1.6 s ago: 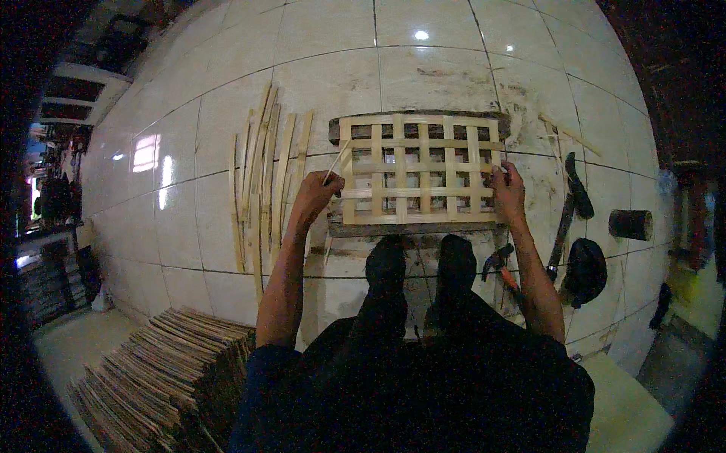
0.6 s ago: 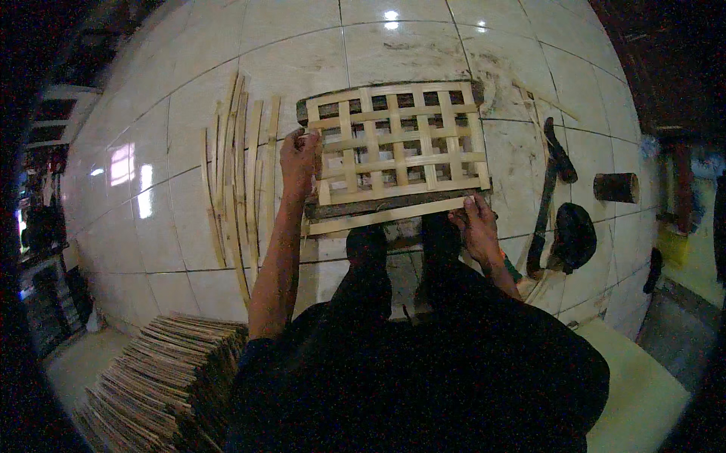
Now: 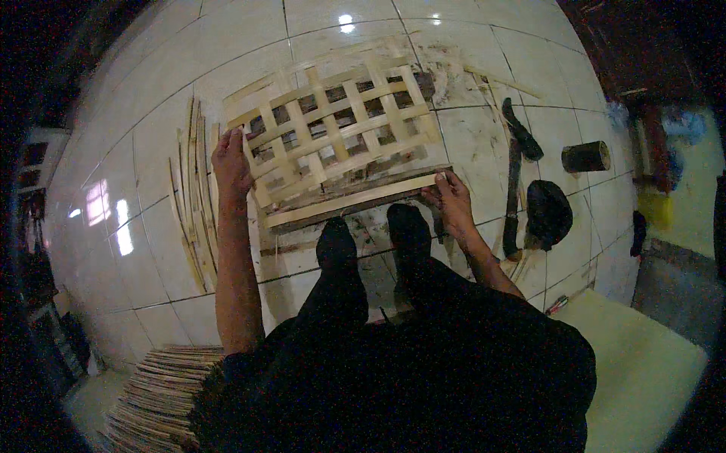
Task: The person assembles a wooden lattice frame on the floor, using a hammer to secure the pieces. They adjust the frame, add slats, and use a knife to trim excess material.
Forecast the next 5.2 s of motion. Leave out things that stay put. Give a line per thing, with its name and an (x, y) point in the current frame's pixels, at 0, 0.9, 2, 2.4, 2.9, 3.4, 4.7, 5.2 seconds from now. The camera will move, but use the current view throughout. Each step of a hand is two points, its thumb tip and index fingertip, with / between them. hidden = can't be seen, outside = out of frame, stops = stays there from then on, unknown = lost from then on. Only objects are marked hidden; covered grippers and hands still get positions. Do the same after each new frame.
woven bamboo lattice: (335, 127) (346, 139) (346, 144) (345, 147) (349, 145) (345, 143) (349, 141) (346, 133)
left hand: (240, 133)/(245, 127) (266, 138)/(269, 135) (260, 142)/(268, 141) (261, 143)/(268, 141) (323, 152)/(309, 130) (367, 154)/(362, 129) (279, 153)/(264, 150) (269, 146)/(261, 142)
right hand: (439, 176)/(435, 172) (440, 148)/(442, 145) (432, 147)/(434, 151) (431, 148)/(432, 151) (432, 180)/(432, 158) (425, 186)/(424, 169) (438, 140)/(433, 141) (450, 155)/(431, 151)

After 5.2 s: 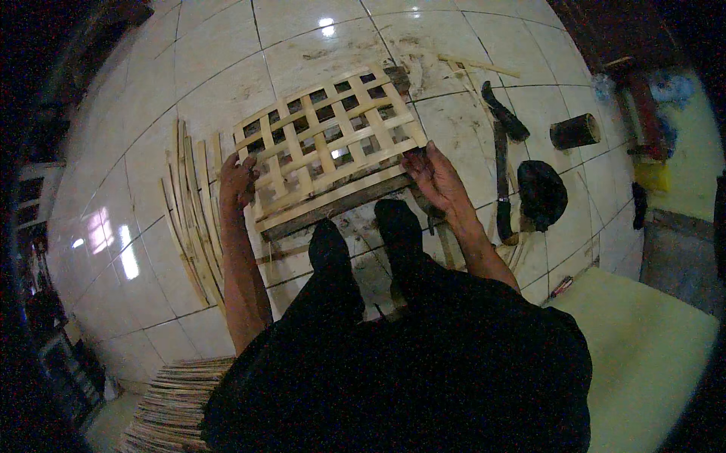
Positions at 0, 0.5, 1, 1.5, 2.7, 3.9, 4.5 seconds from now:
woven bamboo lattice: (327, 136) (326, 136) (327, 133) (327, 136) (309, 132) (319, 145) (319, 145)
left hand: (254, 157)/(246, 154) (252, 156)/(246, 157) (251, 155)/(245, 156) (251, 154)/(244, 151) (253, 201)/(253, 187) (259, 212)/(256, 205) (266, 219)/(256, 213)
right hand: (431, 145)/(412, 143) (429, 142)/(411, 138) (419, 143)/(408, 141) (424, 139)/(409, 139) (424, 146)/(414, 149) (419, 151)/(416, 151) (421, 158)/(424, 155)

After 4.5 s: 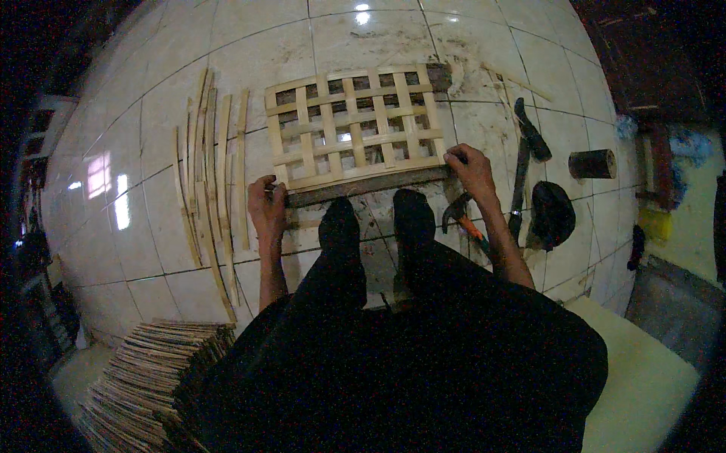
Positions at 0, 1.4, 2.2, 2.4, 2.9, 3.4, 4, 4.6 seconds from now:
left hand: (280, 186)/(271, 178) (285, 153)/(282, 165) (283, 159)/(281, 163) (281, 158)/(280, 164) (282, 157)/(281, 163) (280, 157)/(280, 163) (283, 155)/(281, 161) (257, 168)/(246, 166)
right hand: (448, 156)/(451, 153) (447, 137)/(450, 139) (442, 139)/(445, 141) (440, 139)/(444, 141) (441, 138)/(445, 139) (440, 137)/(443, 139) (442, 135)/(448, 137) (453, 141)/(456, 144)

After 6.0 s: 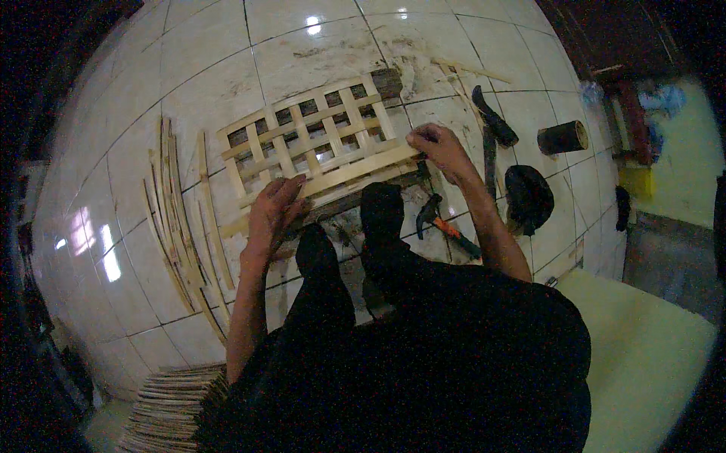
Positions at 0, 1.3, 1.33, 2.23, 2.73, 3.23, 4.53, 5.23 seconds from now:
flat bamboo slat: (323, 181) (329, 198) (329, 197) (326, 195) (330, 193) (327, 195) (334, 192) (333, 190)
left hand: (302, 201)/(304, 182) (324, 210)/(319, 192) (323, 208)/(318, 190) (316, 210)/(312, 192) (314, 208)/(309, 192) (312, 208)/(305, 192) (364, 179)/(366, 166) (359, 180)/(360, 170)
right hand: (411, 137)/(410, 137) (424, 158)/(424, 157) (424, 157)/(424, 156) (419, 159)/(419, 157) (418, 160)/(419, 156) (417, 161)/(418, 158) (523, 199)/(528, 197) (514, 193)/(523, 188)

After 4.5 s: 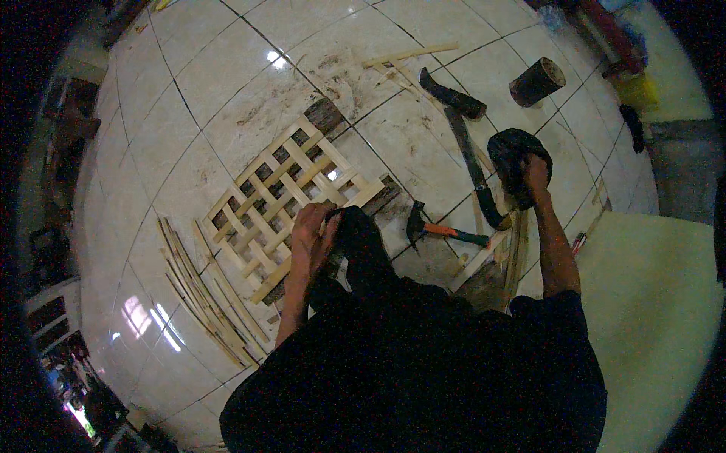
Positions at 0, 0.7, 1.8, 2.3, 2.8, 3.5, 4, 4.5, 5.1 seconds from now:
claw hammer with orange and black handle: (440, 230) (440, 230) (434, 228) (449, 223) (411, 212) (402, 206) (402, 208) (398, 212) (408, 208)
left hand: (336, 218)/(333, 206) (331, 222)/(329, 212) (356, 208)/(353, 200) (365, 194)/(361, 188) (366, 197)/(360, 193) (365, 200)/(358, 195) (361, 205)/(351, 197) stops
right hand: (523, 161)/(528, 156) (511, 159)/(519, 150) (441, 235)/(440, 220) (450, 230)/(449, 219) (416, 221)/(417, 216) (401, 213)/(409, 213) (396, 219)/(401, 210) (398, 218)/(403, 209) (403, 223)/(411, 216)

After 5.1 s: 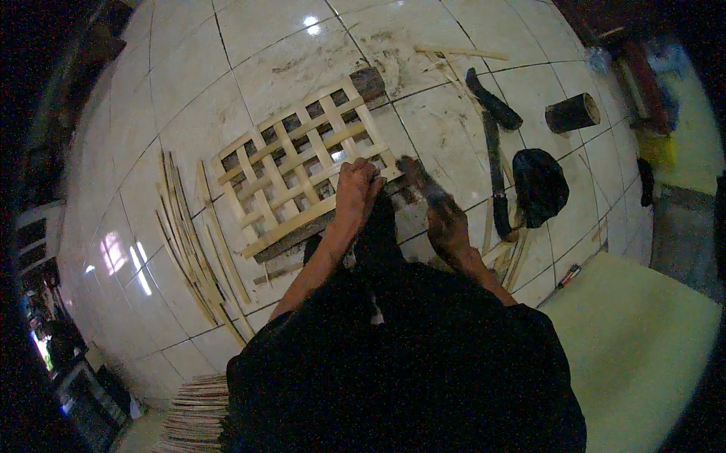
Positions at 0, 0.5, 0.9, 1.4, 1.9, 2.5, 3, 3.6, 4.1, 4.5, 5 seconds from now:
claw hammer with orange and black handle: (430, 195) (423, 179) (467, 188) (446, 187) (446, 187) (446, 187) (446, 187) (446, 187) (446, 187) hidden hidden
left hand: (378, 184)/(374, 174) (373, 182)/(369, 174) (304, 221)/(287, 203) (263, 242)/(255, 231) (263, 242)/(257, 230) (257, 235)/(259, 231) (255, 242)/(257, 243) (256, 246)/(263, 243) (259, 247)/(262, 236) (255, 244)/(259, 234) (260, 250)/(256, 235)
right hand: (422, 209)/(430, 204) (421, 198)/(422, 183) (464, 200)/(467, 198) (318, 206)/(303, 198) (315, 207)/(303, 201) (317, 208)/(304, 202) (317, 224)/(302, 210) (270, 230)/(257, 222) (254, 225)/(249, 217) stops

